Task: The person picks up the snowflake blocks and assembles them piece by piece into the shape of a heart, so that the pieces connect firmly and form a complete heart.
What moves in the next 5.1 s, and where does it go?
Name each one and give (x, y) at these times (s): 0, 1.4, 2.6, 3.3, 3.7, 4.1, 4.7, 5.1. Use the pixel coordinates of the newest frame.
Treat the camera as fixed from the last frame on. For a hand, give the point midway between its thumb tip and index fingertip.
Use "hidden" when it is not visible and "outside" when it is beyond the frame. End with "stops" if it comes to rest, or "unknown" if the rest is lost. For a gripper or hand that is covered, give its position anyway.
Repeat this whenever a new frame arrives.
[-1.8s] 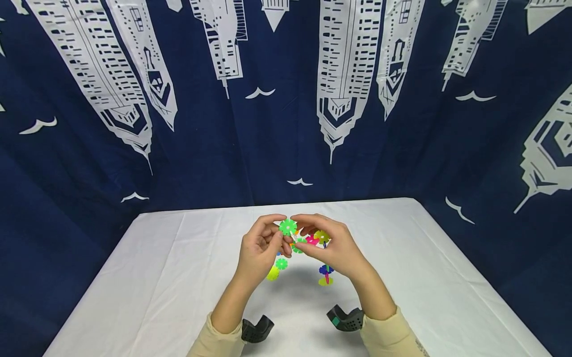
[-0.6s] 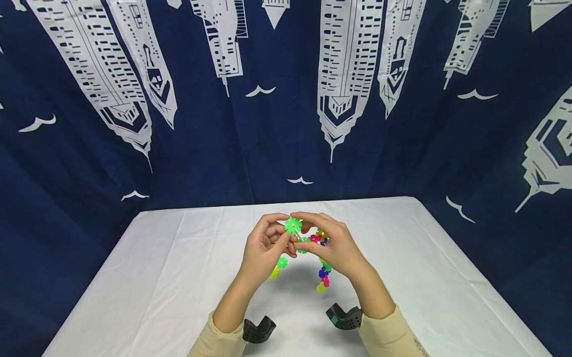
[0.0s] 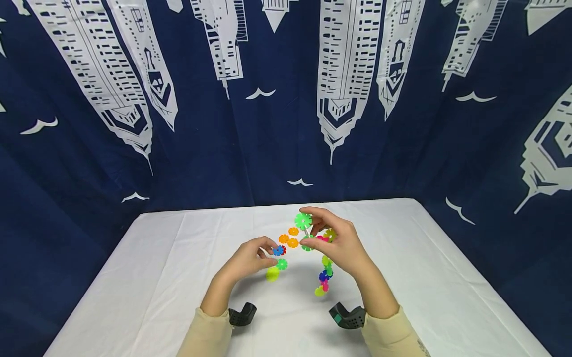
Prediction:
yellow snowflake block: (273, 273) (278, 274) (282, 239) (290, 232) stops
left hand: (283, 256) (283, 274) (285, 236) (297, 232) (295, 235) (296, 236) (295, 238) (300, 235)

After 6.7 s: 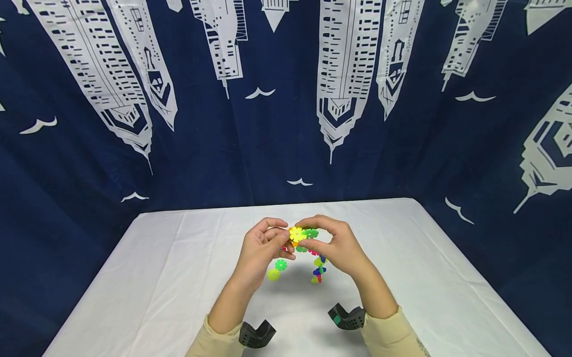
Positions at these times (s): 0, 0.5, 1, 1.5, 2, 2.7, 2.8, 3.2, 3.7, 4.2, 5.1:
green snowflake block: (281, 265) (281, 265) (281, 265) (281, 265) (280, 265) (271, 231) (269, 228) (275, 226) (281, 234) (284, 237) (295, 244)
left hand: (295, 231) (283, 235) (289, 257) (289, 265) (289, 263) (279, 230) (278, 226) (283, 223) (291, 232) (296, 236) (298, 245)

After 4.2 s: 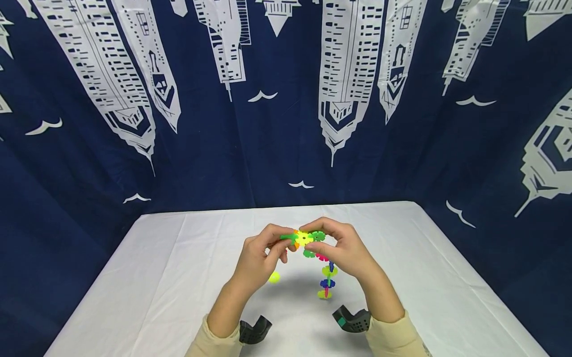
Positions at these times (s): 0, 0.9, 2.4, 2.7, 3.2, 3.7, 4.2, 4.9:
green snowflake block: (288, 237) (298, 244) (294, 235) (296, 233) stops
left hand: (298, 238) (300, 246) (301, 235) (296, 234) (282, 239) (279, 265) (281, 275) (281, 276)

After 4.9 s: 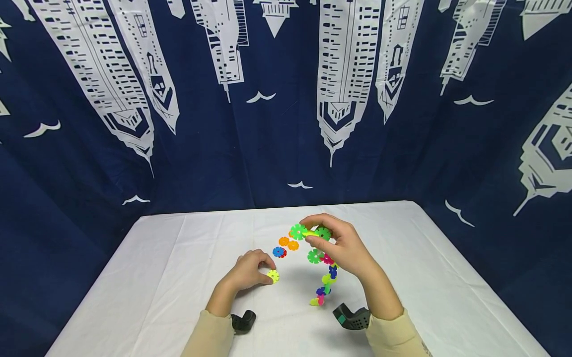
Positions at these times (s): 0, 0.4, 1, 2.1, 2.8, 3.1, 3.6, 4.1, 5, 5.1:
multicolored snowflake block chain: (333, 266) (333, 266) (333, 265) (335, 266) (335, 269) (337, 274) (340, 278) stops
yellow snowflake block: (273, 276) (273, 268) (271, 237) (287, 234) (286, 234) (286, 235) stops
left hand: (280, 276) (279, 269) (279, 239) (294, 235) (294, 234) (294, 235) (296, 239) stops
right hand: (310, 232) (310, 232) (311, 232) (309, 234) (307, 236) (307, 238) (305, 241) stops

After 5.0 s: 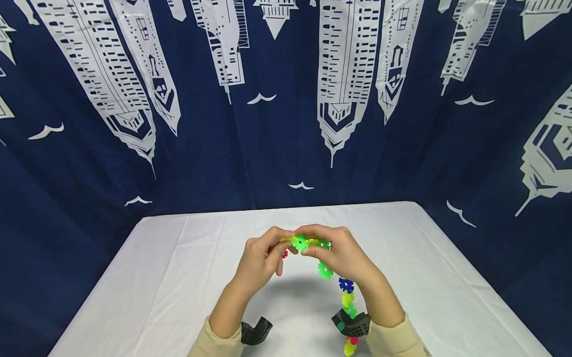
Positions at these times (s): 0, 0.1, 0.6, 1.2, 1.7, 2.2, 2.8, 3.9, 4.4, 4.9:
multicolored snowflake block chain: (345, 282) (345, 281) (334, 279) (333, 275) (333, 274) (334, 273) (334, 275) (329, 267) (329, 258) (329, 259)
green snowflake block: (324, 244) (323, 244) (323, 244) (331, 241) (332, 240) stops
yellow snowflake block: (314, 241) (313, 241) (314, 243) (324, 239) (325, 239) (325, 238) (325, 240) (325, 238) hidden hidden
green snowflake block: (300, 243) (300, 242) (301, 239) (313, 230) (314, 230) (313, 230) (314, 231) (316, 232) (321, 230) (320, 233)
yellow snowflake block: (287, 239) (286, 239) (289, 235) (303, 222) (303, 222) (303, 222) (303, 223) (306, 226) (309, 224) (307, 228)
blue snowflake block: (280, 252) (280, 252) (280, 252) (280, 252) (280, 252) (280, 252) (279, 254) (278, 229) stops
left hand: (300, 243) (300, 241) (295, 235) (281, 231) (279, 242) (284, 250) (286, 255) (286, 230) stops
right hand: (303, 244) (303, 244) (302, 241) (312, 233) (313, 232) (312, 232) (313, 234) (312, 231) (316, 223) (311, 229)

